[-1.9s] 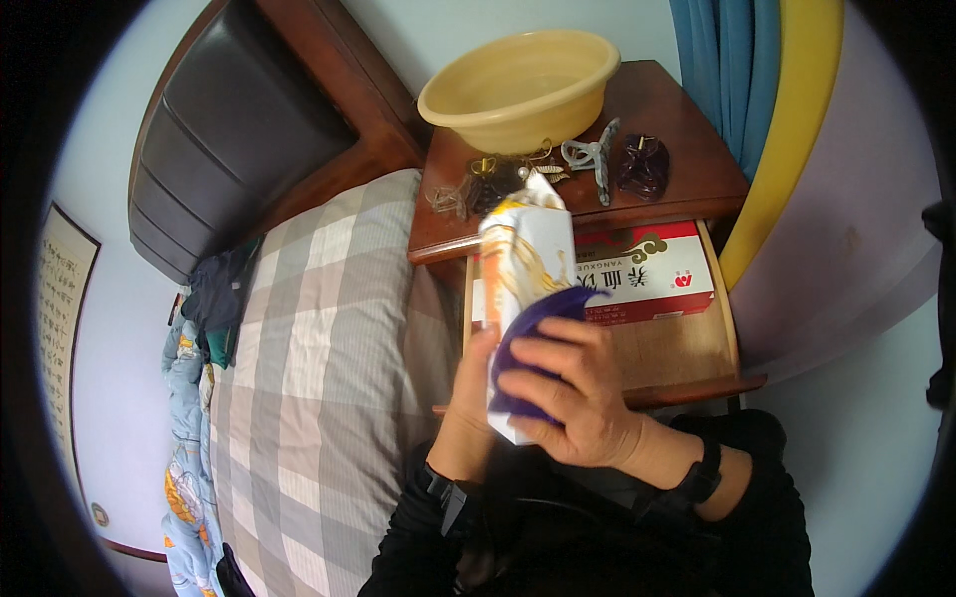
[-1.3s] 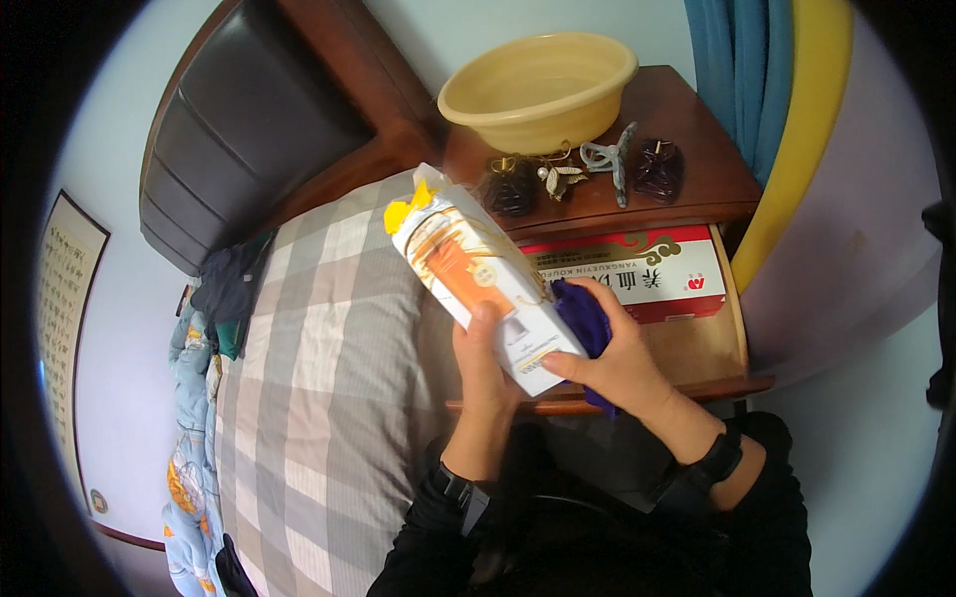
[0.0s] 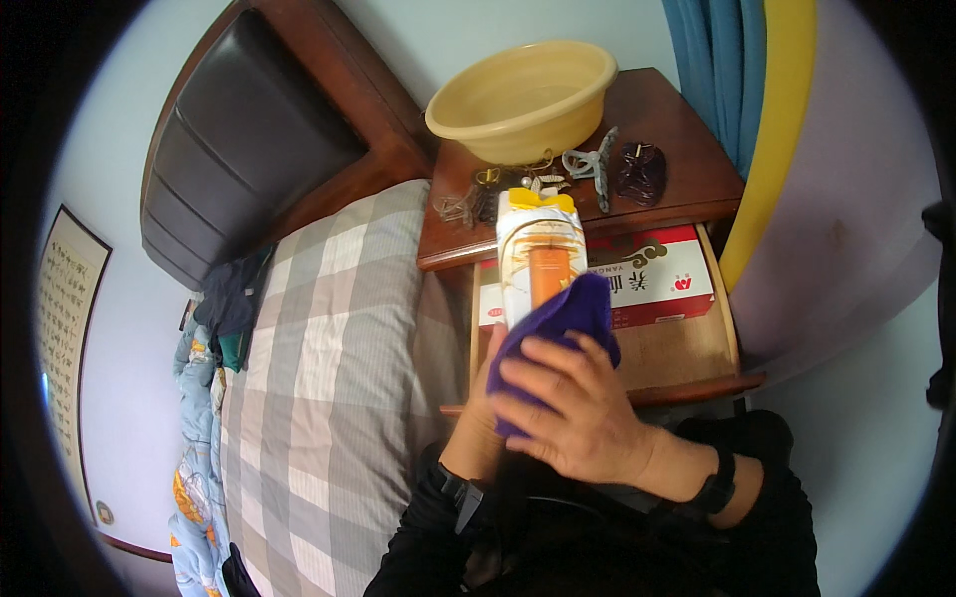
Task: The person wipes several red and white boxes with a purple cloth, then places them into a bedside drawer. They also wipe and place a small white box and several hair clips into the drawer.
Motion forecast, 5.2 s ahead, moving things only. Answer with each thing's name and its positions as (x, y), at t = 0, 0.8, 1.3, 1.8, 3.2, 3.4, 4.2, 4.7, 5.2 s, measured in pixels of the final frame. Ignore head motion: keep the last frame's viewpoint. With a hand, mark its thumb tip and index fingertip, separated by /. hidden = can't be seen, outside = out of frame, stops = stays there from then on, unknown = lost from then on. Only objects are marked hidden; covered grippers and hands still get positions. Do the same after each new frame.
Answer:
white and orange carton: (541, 284) (513, 286) (484, 290) (472, 281) (532, 333) (519, 334) (550, 321) (568, 367) (557, 373)
purple cloth: (556, 331) (519, 350) (566, 362) (566, 404) (499, 267) (491, 282) (687, 334) (685, 343) (682, 346)
left hand: (508, 315)/(558, 307) (466, 313)/(531, 294) (445, 297)/(497, 272) (487, 322)/(456, 287) (496, 300)/(557, 287) (484, 299)/(547, 282) (552, 350)/(552, 267) (550, 395)/(570, 337) (512, 398)/(532, 347)
right hand: (514, 435)/(502, 392) (507, 446)/(490, 408) (558, 365)/(558, 339) (585, 330)/(560, 329) (506, 324)/(484, 274) (498, 342)/(478, 297) (716, 277)/(699, 272) (707, 287)/(690, 282) (698, 286)/(684, 284)

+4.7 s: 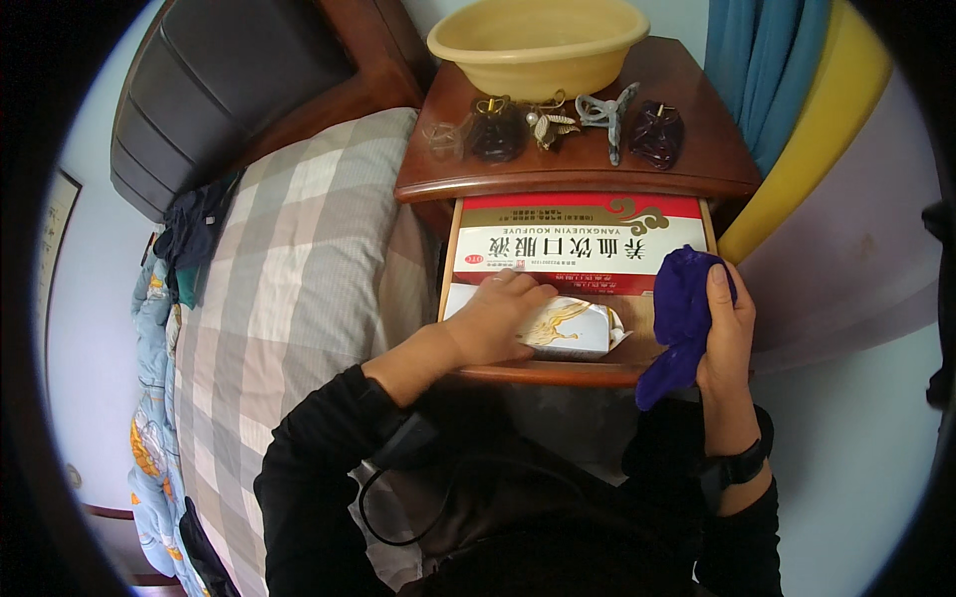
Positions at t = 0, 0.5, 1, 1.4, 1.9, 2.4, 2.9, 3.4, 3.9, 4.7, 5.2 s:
white and orange carton: (550, 324) (534, 330) (527, 335) (526, 332) (497, 320) stops
purple cloth: (681, 316) (676, 320) (658, 352) (646, 354) (701, 290) (710, 285) (621, 257) (617, 241) (635, 252) (650, 249) (637, 261)
dark purple claw hair clip: (657, 134) (657, 134) (657, 134) (657, 134) (657, 134) (673, 132) (634, 191) (578, 273) (586, 265) (552, 257) (582, 240)
left hand: (525, 352)/(553, 291) (482, 351)/(510, 298) (488, 347)/(509, 297) (489, 342)/(500, 290) (575, 145)/(573, 119) (657, 129)/(654, 99) (584, 259)/(593, 237) (532, 252)/(567, 217) (579, 261)/(570, 229) (542, 245)/(573, 231) (546, 236)/(588, 226)
right hand: (714, 264)/(693, 255) (704, 261)/(685, 256) (617, 321)/(620, 313) (614, 329)/(620, 308) (735, 227)/(706, 225) (757, 224)/(730, 220) (598, 273)/(615, 217) (614, 215)/(621, 180) (646, 200)/(640, 200) (675, 206)/(653, 192) (617, 229)/(628, 219)

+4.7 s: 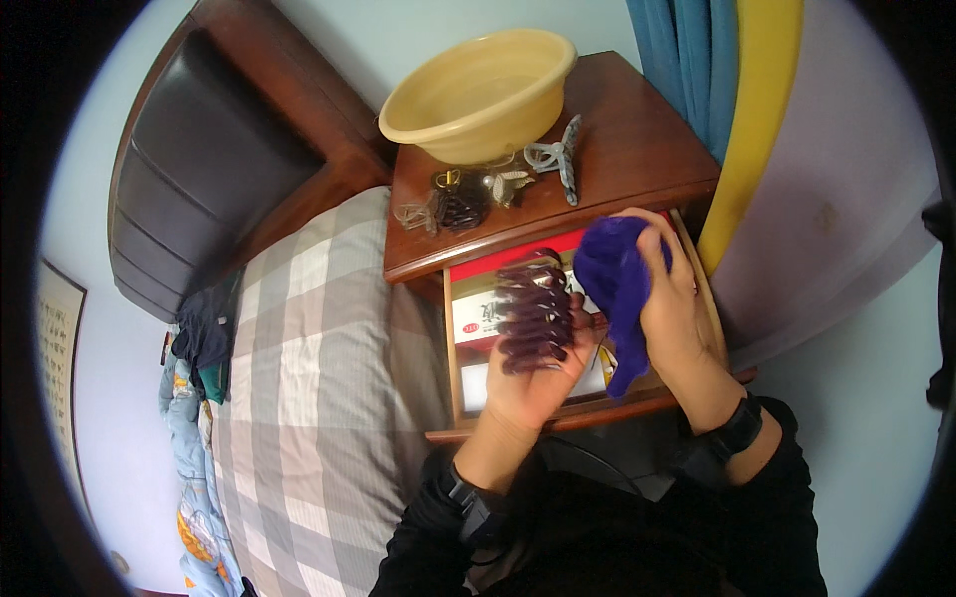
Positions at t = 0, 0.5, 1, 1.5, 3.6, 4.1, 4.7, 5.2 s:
purple cloth: (615, 287) (606, 301) (605, 287) (628, 294) (593, 301) (606, 289) (725, 299) (789, 273)
dark purple claw hair clip: (533, 310) (554, 292) (566, 311) (578, 321) (550, 293) (544, 302) (659, 288) (681, 344)
left hand: (522, 302)/(546, 283) (520, 296)/(559, 274) (537, 298)/(553, 277) (556, 316)/(552, 308) (520, 299)/(547, 272) (509, 307)/(538, 267) (659, 309)/(636, 280) (667, 362)/(665, 327)
right hand: (627, 241)/(609, 228) (579, 276)/(589, 263) (603, 251)/(597, 230) (642, 214)/(605, 242) (565, 290)/(581, 240) (626, 239)/(604, 221) (722, 249)/(725, 226) (816, 216)/(790, 209)

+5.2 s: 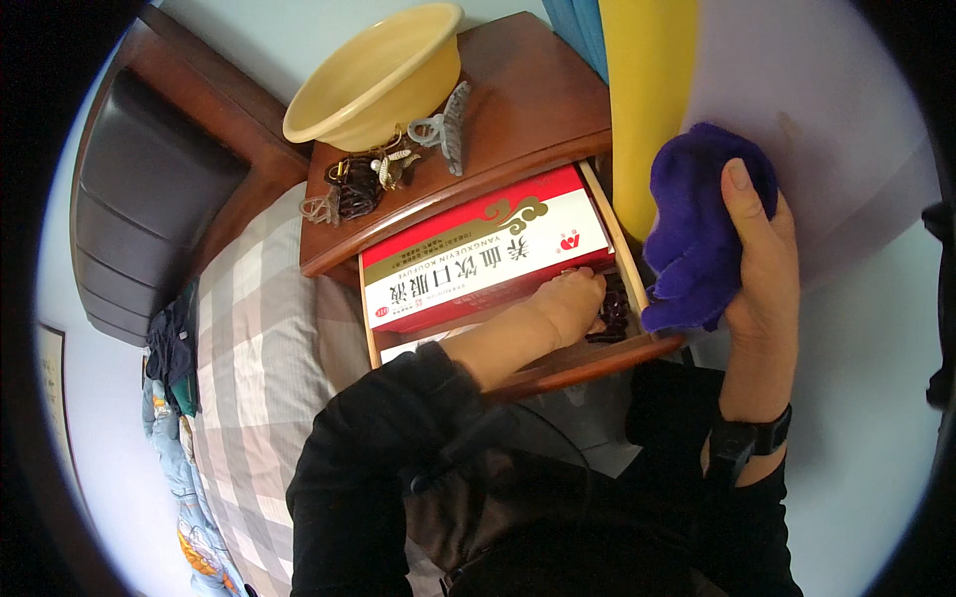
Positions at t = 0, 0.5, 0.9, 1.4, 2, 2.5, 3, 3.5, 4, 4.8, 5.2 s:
purple cloth: (699, 224) (603, 239) (461, 322) (413, 348) (402, 339) (480, 320) (436, 349) (476, 359) (413, 359) (495, 301) (566, 252)
left hand: (595, 328)/(591, 291) (555, 309)/(566, 269) (391, 311)/(378, 281) (317, 322)/(324, 312) (277, 312)/(346, 276) (326, 375)/(427, 329) (299, 311)/(317, 295) (375, 382)/(360, 355) (359, 299)/(428, 299) (455, 337)/(441, 293) (361, 172)/(335, 158)
right hand: (726, 151)/(699, 148) (649, 177)/(598, 169) (521, 244)/(507, 242) (460, 191)/(439, 209) (628, 190)/(522, 146) (674, 187)/(623, 143) (625, 241)/(610, 220) (627, 220)/(627, 210) (424, 392)/(408, 358) (527, 241)/(502, 234) (592, 191)/(562, 191)

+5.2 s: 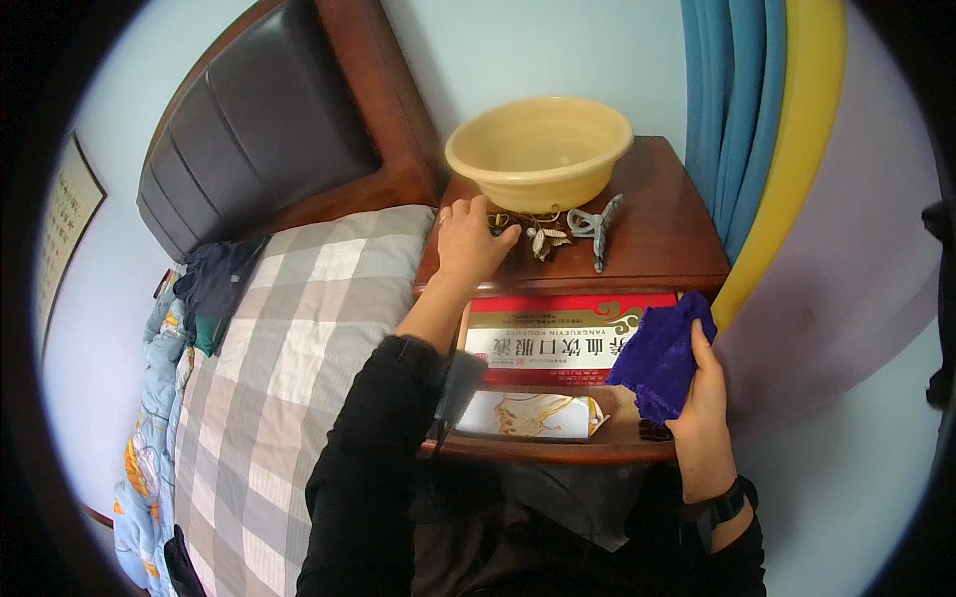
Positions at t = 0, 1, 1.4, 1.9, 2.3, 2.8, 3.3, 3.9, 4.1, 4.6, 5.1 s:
purple cloth: (662, 358) (587, 356) (594, 365) (593, 382) (615, 368) (584, 366) (584, 367) (608, 361) (608, 364) (606, 362) (631, 361)
black claw hair clip with gold spring: (503, 230) (545, 377) (551, 384) (557, 393) (568, 355) (546, 366) (560, 389) (570, 391) (567, 390) (564, 373) (589, 349)
left hand: (504, 227)/(485, 204) (559, 395)/(534, 342) (570, 403)/(557, 349) (572, 411)/(565, 367) (558, 389)/(559, 332) (590, 405)/(521, 323) (589, 418)/(548, 329) (576, 424)/(567, 329) (576, 420)/(561, 342) (565, 406)/(566, 361) (552, 366)/(568, 353)
right hand: (698, 319)/(671, 311) (585, 336)/(594, 320) (579, 360)/(589, 330) (591, 344)/(594, 322) (613, 347)/(636, 328) (561, 371)/(587, 329) (569, 366)/(580, 330) (592, 349)/(593, 325) (590, 349)/(600, 329) (588, 356)/(596, 326) (610, 347)/(634, 329)

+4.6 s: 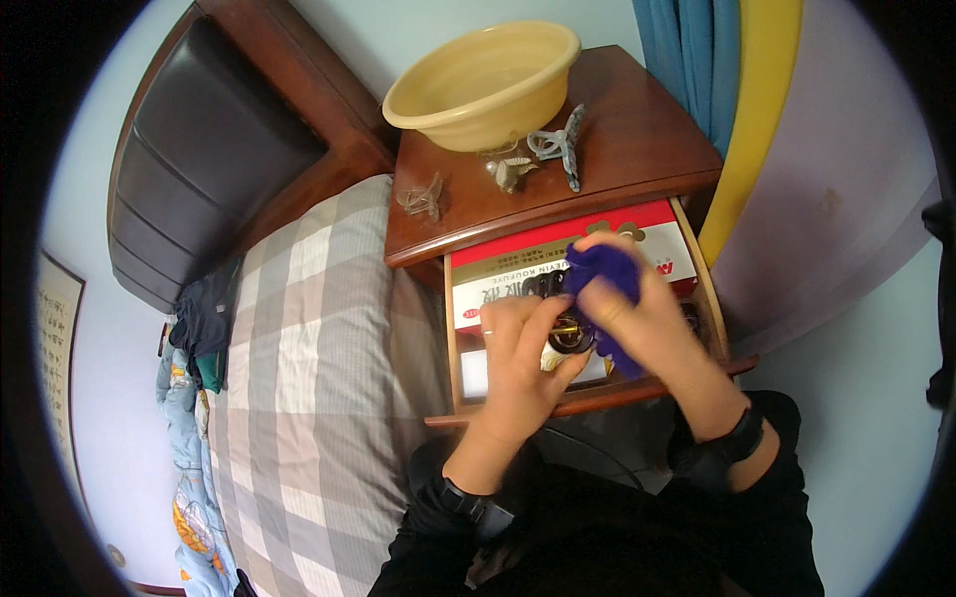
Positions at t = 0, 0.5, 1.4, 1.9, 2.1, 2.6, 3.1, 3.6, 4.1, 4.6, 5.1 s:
purple cloth: (605, 291) (634, 284) (735, 245) (769, 251) (760, 250) (743, 252) (741, 256) (714, 251) (716, 252) (613, 271) (614, 276)
black claw hair clip with gold spring: (560, 313) (580, 279) (609, 302) (660, 330) (648, 337) (638, 349) stops
gold hair clip with pearl ornament: (509, 169) (509, 169) (509, 169) (509, 169) (509, 169) (509, 169) (509, 169) (509, 169) (496, 178) (567, 295) (566, 288)
left hand: (572, 349)/(559, 299) (544, 308)/(562, 289) (602, 315)/(577, 288) (663, 348)/(617, 308) (662, 346)/(613, 319) (609, 350)/(608, 325) (609, 357)/(602, 340) (477, 210)/(467, 205) (489, 194)/(470, 182) (571, 324)/(584, 279) (579, 320)/(564, 278)
right hand: (581, 289)/(585, 252) (605, 273)/(629, 246) (746, 181)/(731, 196) (783, 188)/(763, 196) (772, 190)/(756, 197) (751, 186)/(739, 196) (755, 191)/(744, 201) (728, 190)/(715, 202) (729, 194)/(716, 206) (598, 233)/(609, 197) (603, 222)/(596, 215)

